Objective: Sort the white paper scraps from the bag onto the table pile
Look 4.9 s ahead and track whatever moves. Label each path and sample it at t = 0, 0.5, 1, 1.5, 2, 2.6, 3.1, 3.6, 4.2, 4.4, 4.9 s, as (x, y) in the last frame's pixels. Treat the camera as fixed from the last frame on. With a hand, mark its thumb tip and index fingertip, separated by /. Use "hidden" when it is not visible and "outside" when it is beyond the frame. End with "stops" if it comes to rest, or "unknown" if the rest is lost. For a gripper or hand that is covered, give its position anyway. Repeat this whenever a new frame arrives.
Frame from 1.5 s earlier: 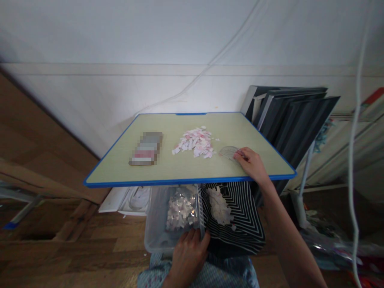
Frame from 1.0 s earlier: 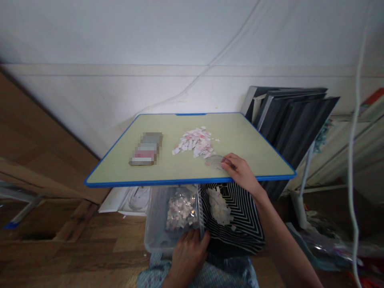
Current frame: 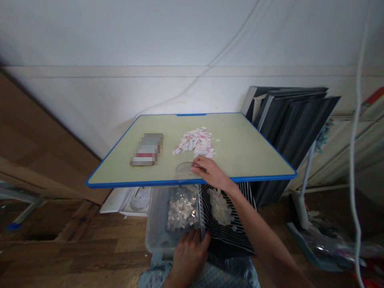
clear plastic protractor: (186, 169) (185, 174) (212, 148) (226, 150) (225, 149) (223, 155) (223, 156) (223, 158) (230, 157) (230, 159) (231, 163)
right hand: (192, 169)/(196, 174) (191, 174)/(193, 177) (220, 151)/(219, 155) (230, 149)/(232, 153) (229, 151)/(231, 155) (228, 155)/(230, 159) (228, 155)/(229, 159) (228, 155)/(233, 161) (235, 155)/(241, 161) (234, 156)/(240, 162) (235, 160)/(241, 166)

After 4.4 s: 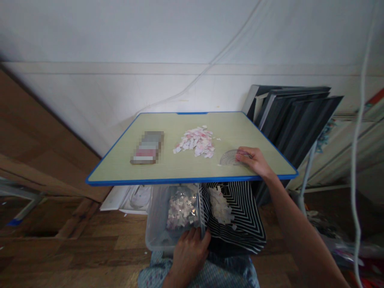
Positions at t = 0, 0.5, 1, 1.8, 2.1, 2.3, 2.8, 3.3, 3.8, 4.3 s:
clear plastic protractor: (230, 158) (232, 162) (233, 148) (231, 138) (232, 138) (228, 140) (225, 147) (226, 153) (225, 157) (230, 162)
right hand: (235, 155)/(241, 162) (236, 159)/(242, 166) (238, 150)/(241, 158) (236, 140)/(236, 143) (236, 139)/(235, 143) (233, 142)/(232, 145) (229, 149)/(232, 154) (232, 154)/(232, 159) (231, 158)/(231, 162) (236, 161)/(235, 165)

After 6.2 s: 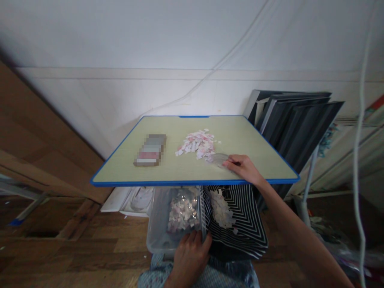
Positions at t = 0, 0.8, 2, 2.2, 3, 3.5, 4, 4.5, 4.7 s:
clear plastic protractor: (220, 159) (197, 166) (214, 157) (219, 156) (221, 159) (223, 158) (219, 163) stops
right hand: (225, 163)/(235, 170) (204, 169)/(213, 174) (218, 161)/(224, 168) (220, 160)/(223, 166) (223, 161)/(226, 167) (226, 161)/(230, 167) (224, 164)/(230, 170) stops

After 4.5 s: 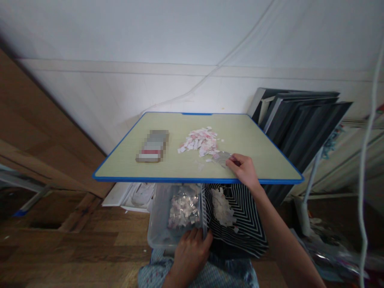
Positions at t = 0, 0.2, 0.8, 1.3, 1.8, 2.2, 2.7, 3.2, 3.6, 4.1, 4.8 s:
clear plastic protractor: (223, 159) (222, 160) (218, 162) (224, 160) (229, 163) (233, 159) (231, 161) (230, 160) (217, 158) (192, 161) (183, 166)
right hand: (227, 161)/(233, 168) (226, 162)/(233, 168) (224, 163)/(233, 170) (228, 161)/(234, 169) (234, 164)/(240, 171) (237, 161)/(242, 169) (236, 164)/(242, 172) (234, 163)/(239, 172) (222, 162)/(227, 169) (198, 164)/(201, 169) (190, 167)/(195, 171)

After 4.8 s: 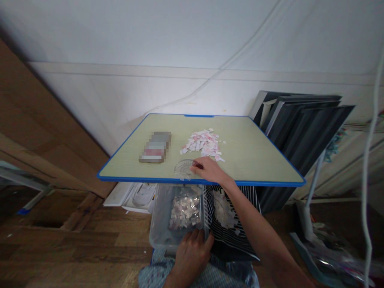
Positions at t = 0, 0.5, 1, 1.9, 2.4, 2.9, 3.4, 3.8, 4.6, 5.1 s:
clear plastic protractor: (185, 167) (184, 169) (183, 170) (183, 167) (207, 159) (234, 155) (232, 158) (231, 155) (232, 139) (239, 150)
right hand: (192, 168)/(197, 172) (191, 171)/(196, 175) (190, 171)/(195, 175) (190, 168)/(197, 174) (215, 161)/(212, 162) (238, 156)/(237, 160) (237, 157)/(236, 161) (237, 158)/(236, 161) (236, 141)/(234, 142) (243, 152)/(242, 156)

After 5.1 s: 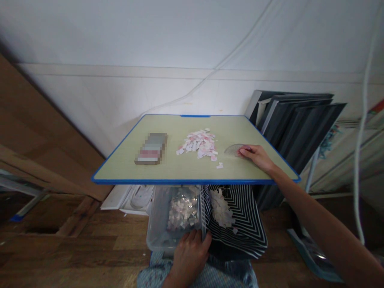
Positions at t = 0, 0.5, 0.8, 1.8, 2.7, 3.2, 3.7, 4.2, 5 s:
clear plastic protractor: (235, 150) (235, 158) (231, 158) (236, 155) (237, 169) (233, 163) (233, 165) (240, 168) (209, 164)
small white paper strip: (220, 167) (220, 167) (220, 167) (220, 167) (220, 167) (220, 167) (223, 173) (228, 180) (229, 181)
right hand: (238, 151)/(238, 155) (238, 158)/(240, 163) (236, 159)/(235, 162) (240, 154)/(241, 156) (240, 167)/(237, 169) (238, 163)/(238, 166) (238, 164)/(235, 165) (240, 163)/(238, 165) (214, 164)/(223, 168)

